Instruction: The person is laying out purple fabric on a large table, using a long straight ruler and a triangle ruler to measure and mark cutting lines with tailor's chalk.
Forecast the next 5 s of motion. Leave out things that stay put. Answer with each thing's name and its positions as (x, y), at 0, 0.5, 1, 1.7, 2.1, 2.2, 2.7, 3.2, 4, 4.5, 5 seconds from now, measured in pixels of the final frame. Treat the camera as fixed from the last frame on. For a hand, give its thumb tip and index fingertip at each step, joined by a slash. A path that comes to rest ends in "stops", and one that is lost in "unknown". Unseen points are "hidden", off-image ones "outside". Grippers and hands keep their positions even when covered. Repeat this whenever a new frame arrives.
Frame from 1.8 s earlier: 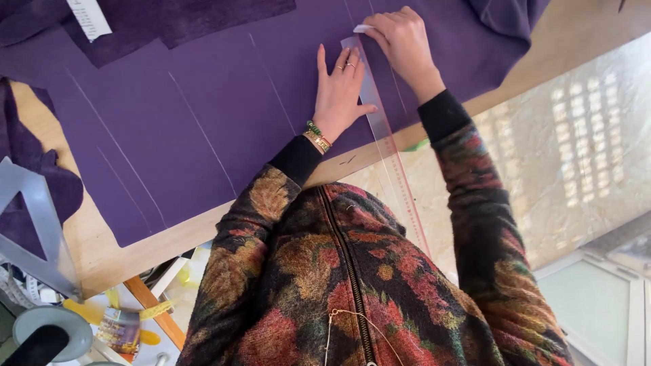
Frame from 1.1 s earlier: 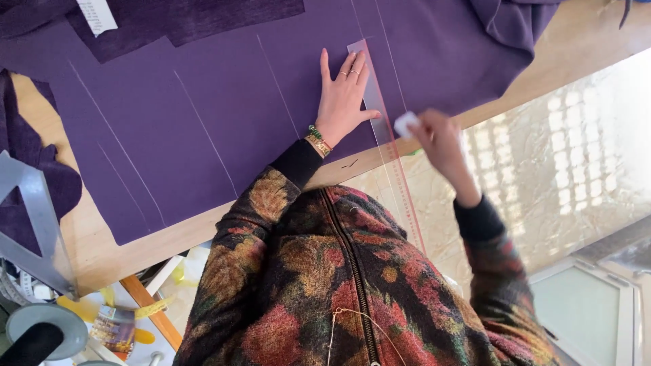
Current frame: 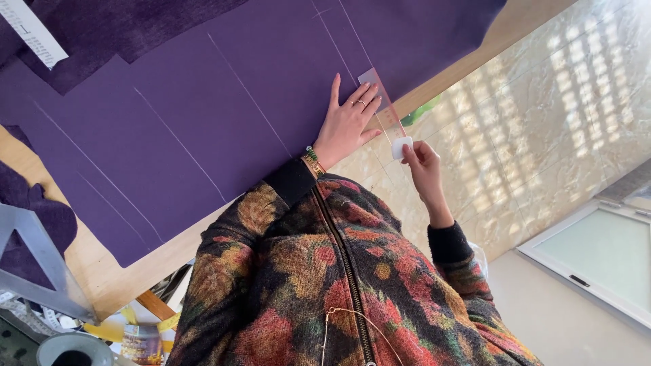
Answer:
long clear ruler with red edge: (410, 163) (411, 164) (411, 163) (410, 175) (399, 149) (389, 129) (384, 101) (383, 97) (380, 95) (379, 92) (365, 89)
white tailor's chalk: (402, 147) (402, 150) (403, 146) (371, 73) (417, 89) (414, 115) (412, 127) (411, 123) (413, 98) (394, 74) (316, 0)
left hand: (381, 132)/(380, 98) (383, 138)/(382, 101) (382, 140)/(381, 101) (379, 140)/(382, 98) (365, 106)/(354, 66) (345, 81)/(326, 50) (323, 48)/(304, 17) (342, 52)/(304, 17) (349, 61)/(303, 13) (353, 63)/(302, 12) (349, 64)/(301, 17)
right hand: (405, 146)/(404, 152) (404, 148)/(404, 155) (406, 144)/(406, 150) (381, 59)/(384, 73) (420, 88)/(431, 99) (418, 111)/(422, 117) (416, 126)/(415, 133) (415, 120)/(415, 128) (418, 98)/(419, 105) (398, 75)/(402, 83) (322, 3)/(330, 7)

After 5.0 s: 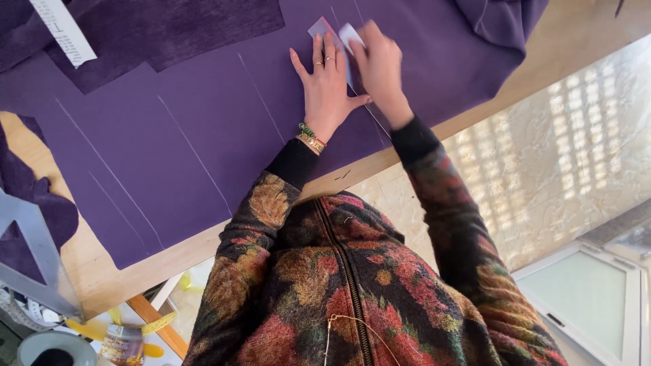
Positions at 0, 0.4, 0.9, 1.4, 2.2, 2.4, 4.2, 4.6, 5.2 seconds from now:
long clear ruler with red edge: (384, 124) (389, 120) (401, 133) (424, 112) (424, 115) (425, 115) hidden (412, 117) (387, 150)
white tailor's chalk: (350, 38) (380, 12) (427, 168) (445, 138) (443, 139) (444, 139) (454, 144) (431, 151) (404, 186)
left hand: (372, 99)/(334, 51) (373, 98)/(336, 52) (375, 93)/(336, 42) (334, 27)/outside (338, 24)/outside (341, 24)/outside unknown
right hand: (356, 41)/(362, 46) (384, 12)/(385, 23) (430, 167)/(431, 177) (450, 139)/(448, 149) (448, 140)/(444, 148) (448, 138)/(444, 148) (453, 153)/(457, 143) (435, 155)/(433, 162) (408, 190)/(405, 195)

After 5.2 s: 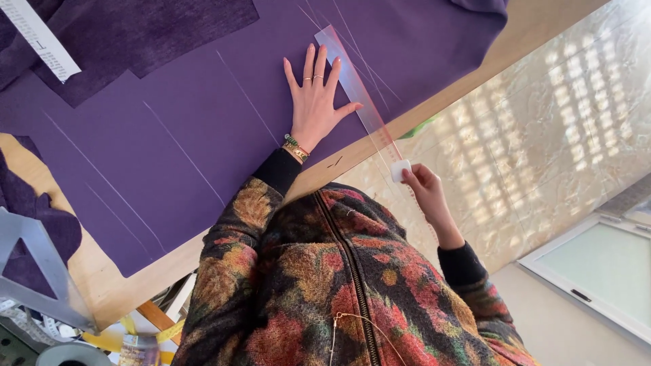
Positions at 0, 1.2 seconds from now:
white tailor's chalk: (401, 170) (391, 154)
right hand: (405, 173)/(403, 178) (397, 155)/(396, 163)

